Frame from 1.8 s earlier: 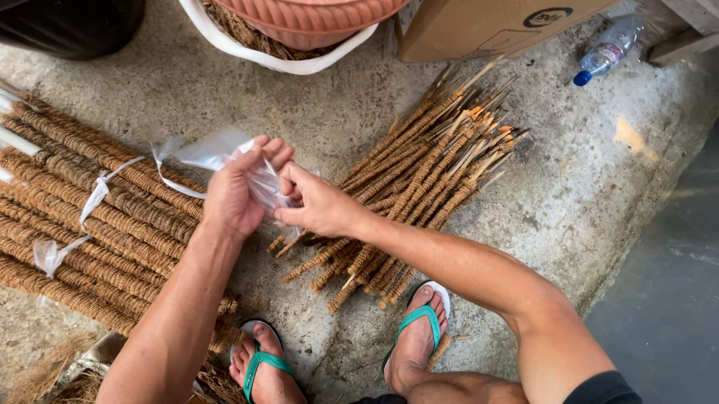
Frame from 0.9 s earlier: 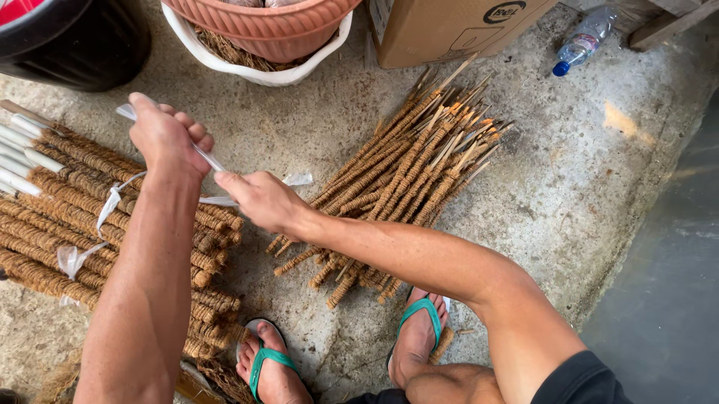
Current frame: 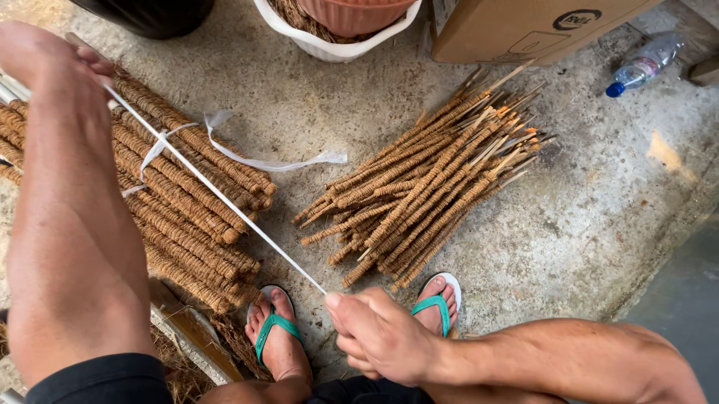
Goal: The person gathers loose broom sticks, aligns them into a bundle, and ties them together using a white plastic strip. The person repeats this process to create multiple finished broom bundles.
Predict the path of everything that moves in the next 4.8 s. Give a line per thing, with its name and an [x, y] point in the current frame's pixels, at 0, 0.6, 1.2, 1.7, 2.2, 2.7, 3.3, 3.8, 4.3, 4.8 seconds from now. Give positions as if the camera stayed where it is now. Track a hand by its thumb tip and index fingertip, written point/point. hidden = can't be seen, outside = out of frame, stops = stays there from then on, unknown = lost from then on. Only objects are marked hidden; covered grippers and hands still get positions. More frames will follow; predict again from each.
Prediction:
white plastic strip: [219, 193] [292, 145] [391, 159] [409, 151] [422, 158] [410, 151] [414, 160] [416, 170] [416, 196] [427, 172]
white plastic strip: [270, 166] [270, 166] [261, 165] [401, 164] [441, 168] [457, 255] [462, 171] [414, 224] [453, 199] [484, 184]
left hand: [15, 35]/[49, 40] [171, 51]/[194, 76] [317, 151]/[318, 159] [383, 174]/[377, 199] [396, 176]/[387, 178] [416, 153]/[423, 154] [410, 178]/[413, 192] [403, 183]/[409, 184] [417, 202]/[407, 207] [423, 182]/[424, 174]
right hand: [334, 297]/[359, 337] [393, 210]/[381, 218] [407, 173]/[405, 161] [408, 185]/[413, 173] [458, 158]/[456, 149] [405, 190]/[402, 182] [420, 198]/[412, 166] [416, 195]/[422, 186] [426, 201]/[432, 190] [435, 174]/[434, 159]

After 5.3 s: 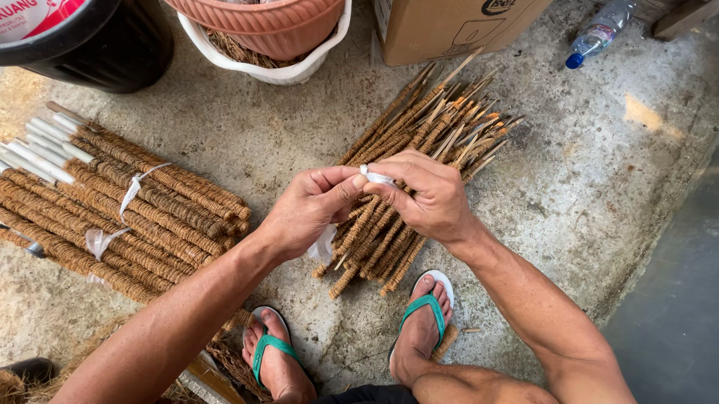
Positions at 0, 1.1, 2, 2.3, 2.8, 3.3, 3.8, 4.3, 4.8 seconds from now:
white plastic strip: [377, 177] [372, 312] [351, 169] [338, 211] [314, 223] [314, 163] [250, 168] [256, 190] [255, 198]
white plastic strip: [324, 242] [269, 234] [346, 179] [286, 187] [256, 186] [269, 153] hidden hidden hidden
bundle of fiber-wrapped wooden sticks: [393, 202] [393, 202] [393, 202] [393, 202] [393, 202] [393, 202] [393, 202] [416, 172] [413, 180]
left hand: [359, 181]/[374, 183] [343, 318]/[342, 309] [333, 196]/[336, 194] [260, 141]/[253, 173] [223, 144]/[207, 172] [240, 126]/[238, 95] [314, 126]/[313, 137] [349, 160]/[346, 167] [346, 177]/[349, 182]
right hand: [371, 191]/[372, 170] [402, 327]/[411, 314] [348, 223]/[340, 222] [385, 239]/[408, 261] [390, 261]/[391, 275] [368, 172]/[361, 167] [470, 166]/[475, 157] [429, 223]/[427, 230] [440, 222]/[420, 227]

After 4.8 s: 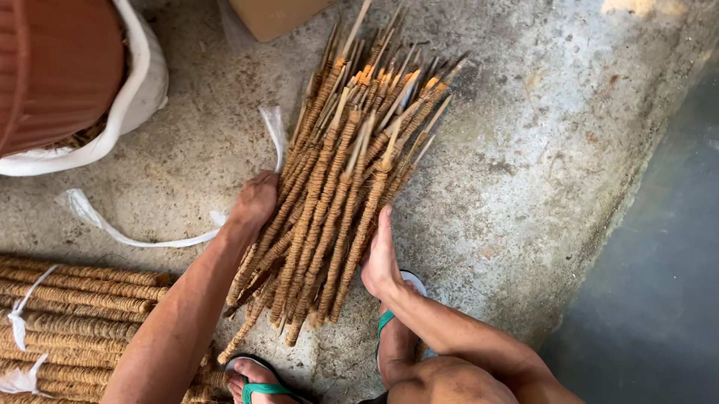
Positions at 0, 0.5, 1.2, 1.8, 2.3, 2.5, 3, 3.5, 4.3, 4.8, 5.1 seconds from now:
white plastic strip: [169, 242] [168, 244] [169, 244] [171, 244] [166, 247] [170, 244] [163, 251] [167, 250] [172, 245] [173, 178] [164, 164]
left hand: [272, 181]/[282, 180] [280, 191]/[282, 196] [282, 196]/[276, 199] [279, 193]/[284, 197] [265, 183]/[273, 191] [275, 188]/[287, 193] [285, 188]/[297, 197] [280, 186]/[285, 190] [275, 182]/[279, 190] [254, 187]/[249, 181] [252, 177]/[251, 172]
right hand: [389, 213]/[378, 209] [400, 210]/[389, 219] [394, 209]/[366, 219] [382, 207]/[359, 219] [382, 207]/[352, 211] [372, 206]/[349, 211] [364, 209]/[345, 215] [362, 211]/[344, 216] [364, 213]/[347, 216] [366, 214]/[350, 217] [368, 204]/[364, 206]

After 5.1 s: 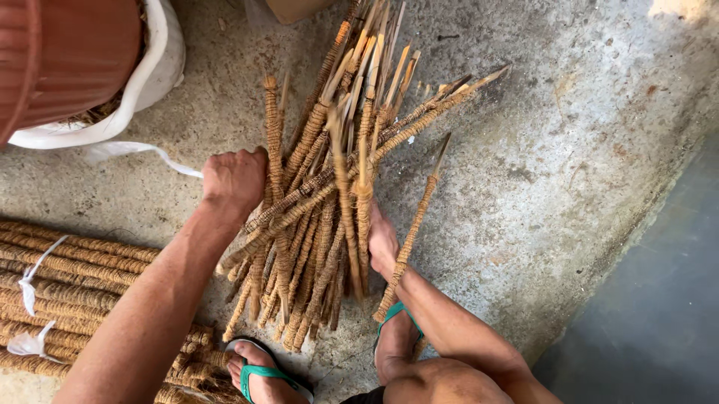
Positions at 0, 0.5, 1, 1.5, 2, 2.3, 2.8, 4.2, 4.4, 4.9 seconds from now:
white plastic strip: [157, 154] [172, 211] [235, 160] [237, 206] [248, 155] [240, 153] [240, 151] [198, 147] stops
bundle of fiber-wrapped wooden sticks: [326, 191] [322, 181] [318, 178] [310, 175] [315, 171] [321, 168] [321, 174] [299, 175] [299, 183] [306, 169]
left hand: [250, 172]/[250, 166] [246, 141]/[243, 148] [238, 154]/[229, 147] [244, 149]/[245, 170] [305, 168]/[271, 203] [286, 170]/[267, 195] [244, 188]/[261, 180] [213, 177]/[228, 176] [212, 177]/[227, 174] [214, 186]/[230, 177]
right hand: [370, 206]/[366, 205] [377, 196]/[375, 199] [379, 191]/[372, 197] [373, 191]/[367, 190] [380, 193]/[376, 186] [402, 201]/[399, 207] [457, 197]/[440, 195] [377, 171]/[393, 148] [312, 190]/[337, 157] [381, 188]/[407, 176]

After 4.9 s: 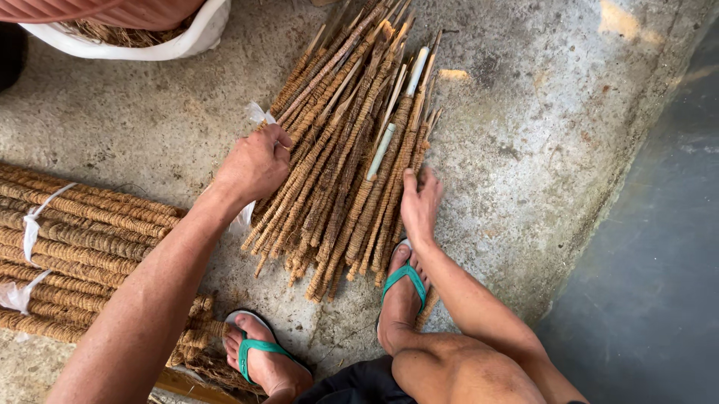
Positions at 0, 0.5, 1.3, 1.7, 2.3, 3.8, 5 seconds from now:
white plastic strip: [264, 117] [286, 126] [298, 138] stops
bundle of fiber-wrapped wooden sticks: [340, 155] [343, 152] [340, 150] [339, 150] [339, 149] [334, 151] [328, 146]
left hand: [276, 151]/[286, 147] [311, 155]/[311, 160] [354, 188]/[328, 181] [356, 181]/[321, 177] [351, 179]/[318, 175] [354, 195]/[315, 158] [357, 195]/[315, 156]
right hand: [409, 173]/[428, 167] [370, 179]/[379, 153] [401, 192]/[406, 185] [346, 215]/[341, 207] [391, 178]/[408, 173] [397, 177]/[421, 159] [378, 175]/[372, 166]

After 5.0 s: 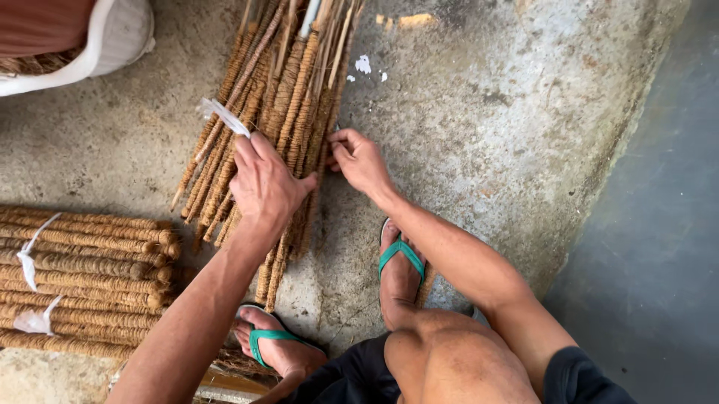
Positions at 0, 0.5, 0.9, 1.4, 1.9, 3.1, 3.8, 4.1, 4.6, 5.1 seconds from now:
white plastic strip: [229, 119] [223, 113] [226, 110] [218, 110] [222, 131] [279, 168] [308, 172] [301, 177] [289, 193] [269, 205]
bundle of fiber-wrapped wooden sticks: [275, 123] [265, 123] [264, 119] [256, 118] [258, 139] [279, 174] [288, 174] [295, 169] [301, 145] [287, 91]
left hand: [312, 174]/[254, 141] [308, 174]/[249, 134] [308, 174]/[248, 131] [312, 170]/[251, 140] [236, 141]/[231, 142] [324, 217]/[321, 226] [276, 129]/[234, 97] [297, 129]/[262, 105] [278, 152]/[243, 104] [228, 180]/[162, 52]
right hand: [336, 148]/[331, 138] [341, 149]/[332, 134] [332, 154]/[336, 141] [321, 184]/[334, 180] [311, 204]/[317, 195] [321, 185]/[332, 211] [337, 187]/[341, 200] [335, 189]/[338, 197] [329, 199]/[336, 204] [317, 205]/[334, 198]

